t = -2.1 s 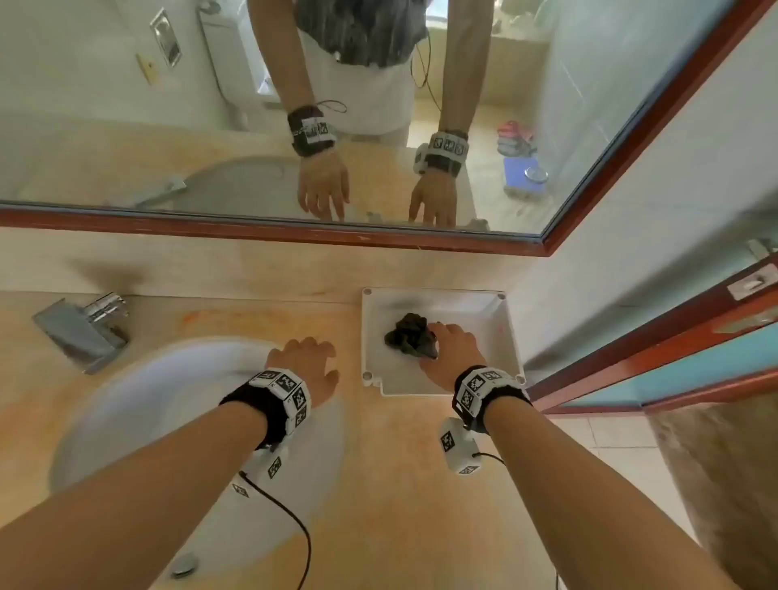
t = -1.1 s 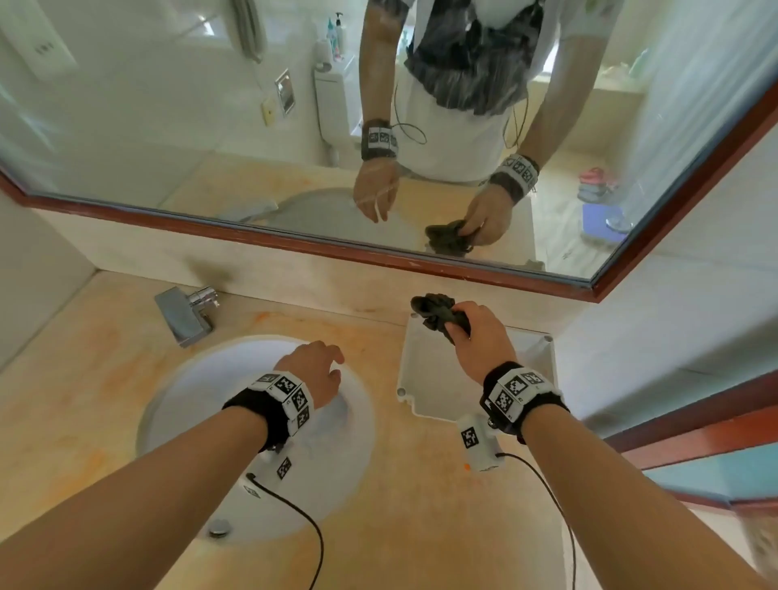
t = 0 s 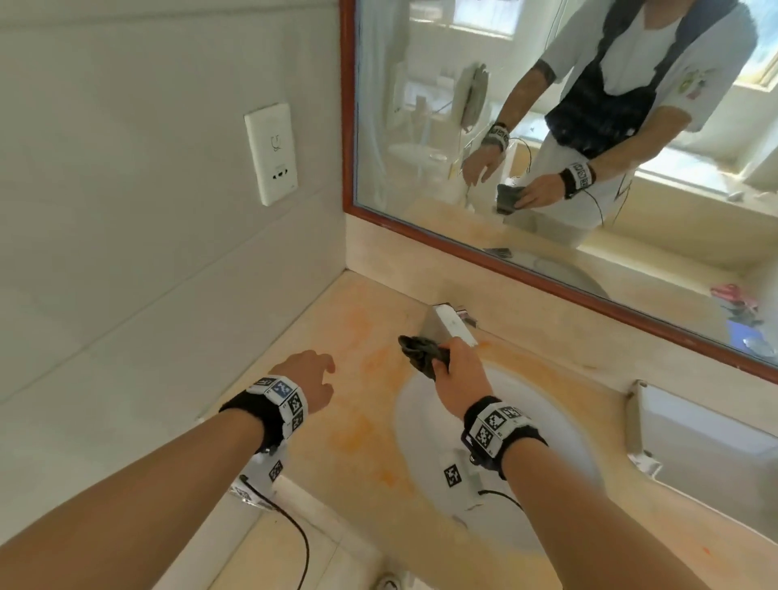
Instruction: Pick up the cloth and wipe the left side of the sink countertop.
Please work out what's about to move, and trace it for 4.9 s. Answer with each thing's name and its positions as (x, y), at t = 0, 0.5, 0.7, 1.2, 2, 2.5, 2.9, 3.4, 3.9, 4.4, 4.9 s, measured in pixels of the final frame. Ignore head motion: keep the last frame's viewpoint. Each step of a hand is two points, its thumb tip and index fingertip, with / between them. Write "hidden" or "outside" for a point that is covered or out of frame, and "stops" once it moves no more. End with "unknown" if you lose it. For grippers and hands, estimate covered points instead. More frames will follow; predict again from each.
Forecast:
dark green cloth: (422, 354) (378, 321) (380, 319) (377, 311) (352, 321) (381, 303) (352, 309) (383, 298) (341, 302) (388, 294) (331, 298)
left hand: (332, 383)/(334, 368) (311, 345)/(314, 332) (310, 341)/(312, 326) (314, 370)/(319, 338) (311, 376)/(319, 342) stops
right hand: (438, 358)/(439, 352) (388, 322)/(383, 315) (388, 319)/(388, 317) (391, 322)/(385, 304) (359, 337)/(351, 325) (382, 317)/(384, 299) (357, 325)/(353, 309) (383, 311)/(384, 299) (347, 317)/(343, 302) (387, 305)/(389, 297) (335, 311)/(331, 302)

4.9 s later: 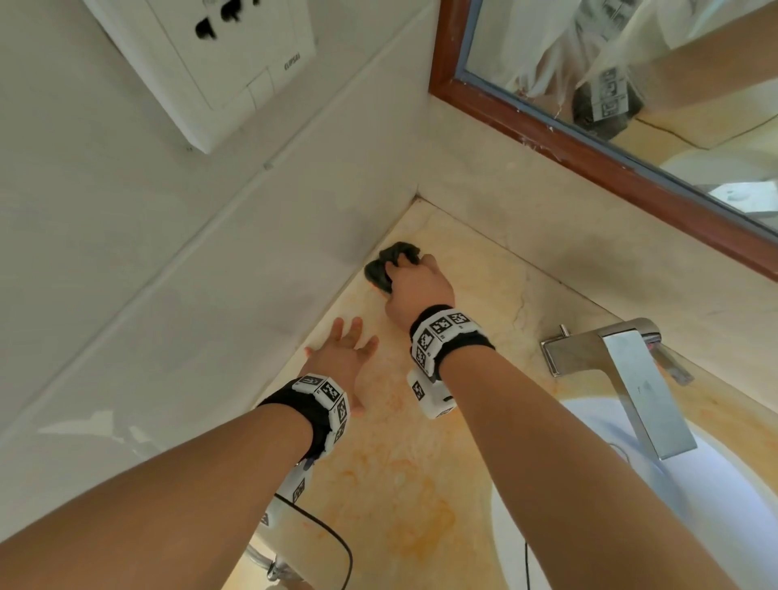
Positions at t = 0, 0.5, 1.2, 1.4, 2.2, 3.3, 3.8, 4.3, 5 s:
dark green cloth: (390, 265) (467, 246) (430, 249) (441, 234) (379, 261) (386, 260) (389, 260) (412, 244) (410, 291)
right hand: (397, 293)/(391, 269) (474, 269)/(466, 243) (439, 267)/(427, 246) (451, 254)/(442, 230) (391, 284)/(370, 260) (403, 282)/(380, 255) (405, 282)/(382, 254) (427, 263)/(407, 238) (428, 313)/(403, 284)

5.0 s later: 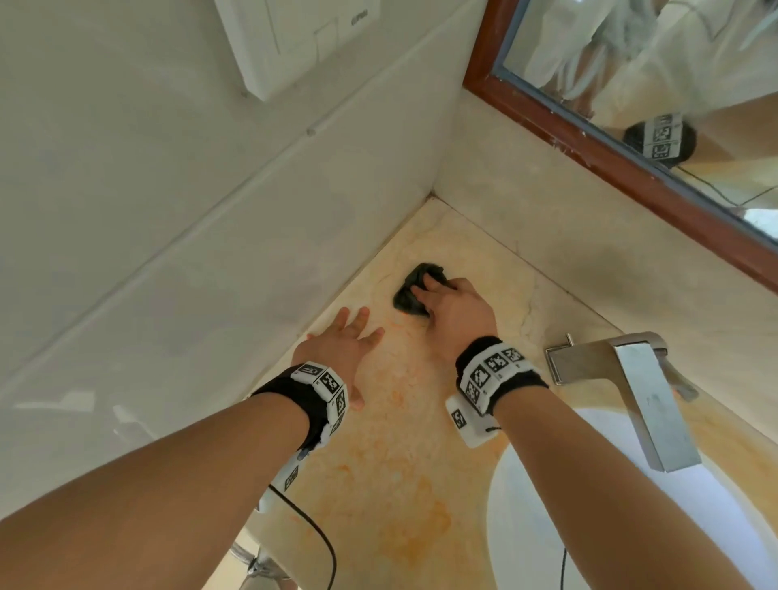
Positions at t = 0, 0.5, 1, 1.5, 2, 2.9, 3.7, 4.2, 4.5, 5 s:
dark green cloth: (418, 288) (433, 288) (442, 320) (443, 270) (442, 313) (398, 339) (393, 354) (426, 282) (375, 344) (419, 265)
left hand: (351, 404)/(379, 327) (354, 406)/(376, 327) (332, 438)/(327, 349) (320, 449)/(328, 347) stops
right hand: (435, 311)/(412, 281) (438, 307)/(427, 281) (462, 347)/(441, 319) (459, 292)/(444, 272) (452, 337)/(442, 315) (415, 366)/(394, 328) (409, 383)/(388, 347) (434, 311)/(422, 278) (396, 375)/(371, 335) (434, 293)/(417, 263)

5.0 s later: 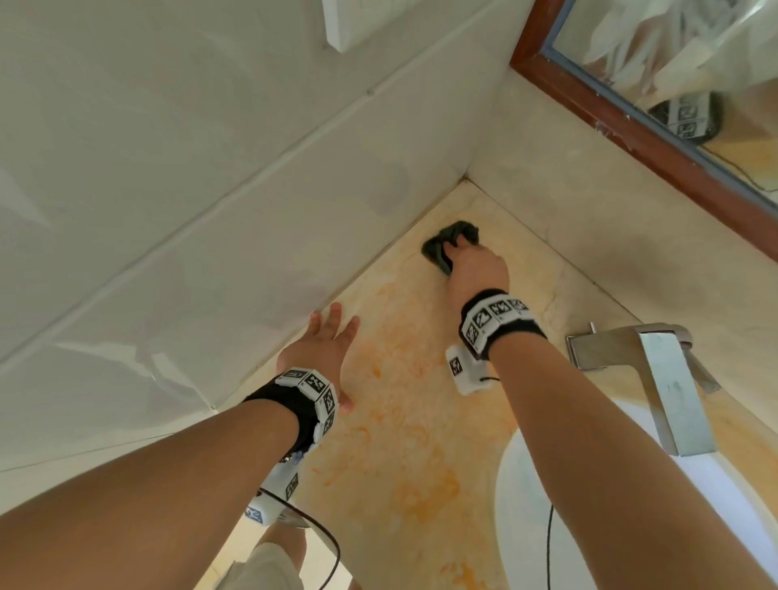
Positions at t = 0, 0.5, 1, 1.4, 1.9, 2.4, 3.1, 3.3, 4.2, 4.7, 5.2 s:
dark green cloth: (449, 244) (400, 299) (414, 242) (395, 299) (425, 301) (414, 283) (426, 278) (421, 260) (432, 272) (372, 304) (396, 284)
left hand: (343, 408)/(354, 314) (344, 407)/(351, 315) (346, 407)/(348, 313) (350, 406)/(345, 319) (335, 442)/(324, 357) (321, 451)/(324, 358) stops
right hand: (461, 273)/(446, 243) (418, 328)/(396, 292) (429, 270)/(411, 244) (413, 325)/(390, 293) (444, 329)/(419, 295) (425, 318)/(410, 279) (439, 309)/(422, 274) (431, 291)/(420, 256) (442, 304)/(431, 266) (390, 333)/(369, 296) (408, 315)/(394, 279)

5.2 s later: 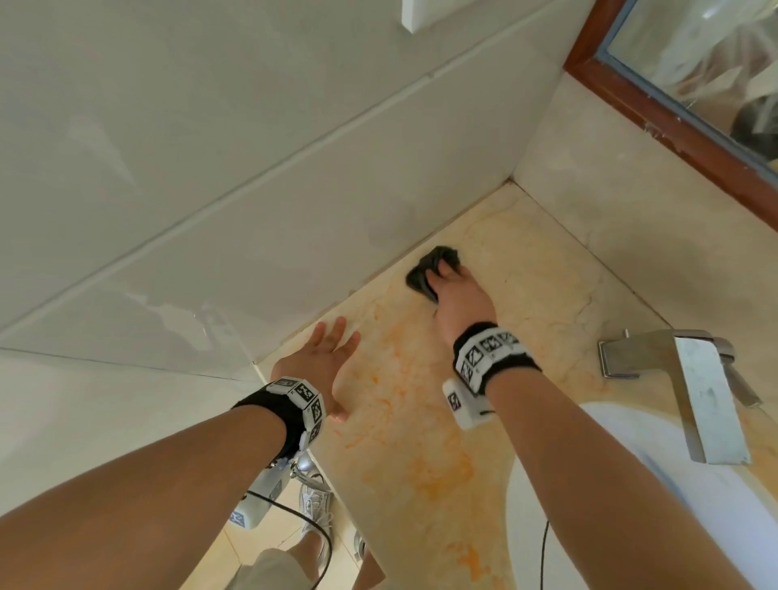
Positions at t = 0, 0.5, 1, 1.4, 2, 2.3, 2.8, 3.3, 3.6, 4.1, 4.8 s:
dark green cloth: (432, 271) (397, 270) (383, 368) (396, 290) (380, 377) (380, 301) (367, 359) (393, 286) (397, 315) (408, 344) (435, 375)
left hand: (339, 417)/(357, 330) (341, 410)/(336, 339) (330, 436)/(316, 351) (328, 437)/(319, 348) (327, 438)/(320, 347) (327, 438)/(320, 346) (332, 436)/(321, 347) (330, 438)/(321, 344) (329, 437)/(322, 343) (359, 447)/(343, 357) (360, 445)/(347, 352)
right hand: (440, 302)/(430, 267) (406, 302)/(395, 268) (401, 404)/(376, 362) (416, 319)/(393, 285) (400, 411)/(375, 372) (398, 332)/(376, 298) (384, 393)/(363, 354) (409, 312)/(389, 283) (413, 346)/(396, 309) (430, 376)/(403, 339) (461, 411)/(430, 367)

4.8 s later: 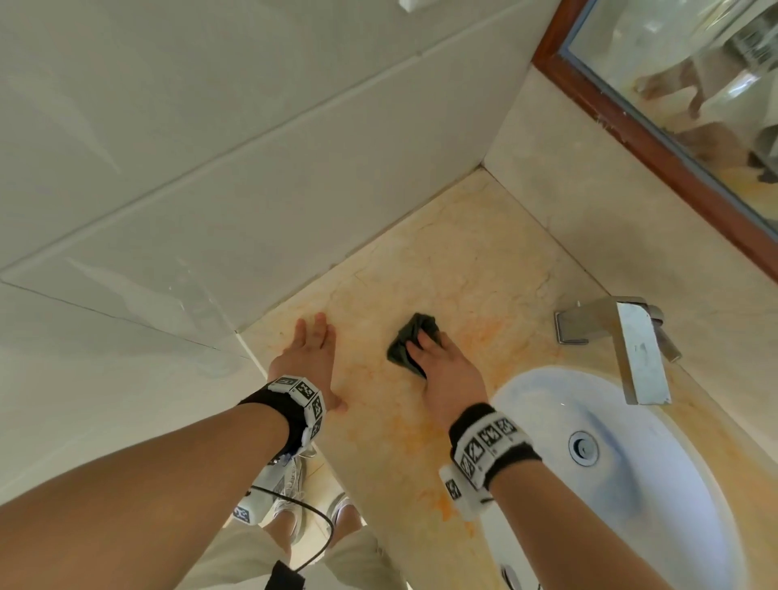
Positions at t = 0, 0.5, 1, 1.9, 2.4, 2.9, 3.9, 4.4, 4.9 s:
dark green cloth: (412, 342) (412, 279) (394, 355) (414, 298) (420, 318) (440, 278) (443, 265) (421, 320) (492, 265)
left hand: (342, 408)/(328, 323) (343, 408)/(331, 321) (343, 409)/(330, 320) (344, 410)/(333, 319) (354, 406)/(336, 318) (360, 407)/(339, 316) (366, 405)/(345, 311) stops
right hand: (435, 373)/(408, 335) (432, 305)/(409, 276) (407, 386)/(390, 346) (434, 328)/(411, 292) (438, 348)/(414, 313) (451, 309)/(436, 276) (443, 293)/(441, 274) (428, 351)/(418, 316) (491, 279)/(493, 264)

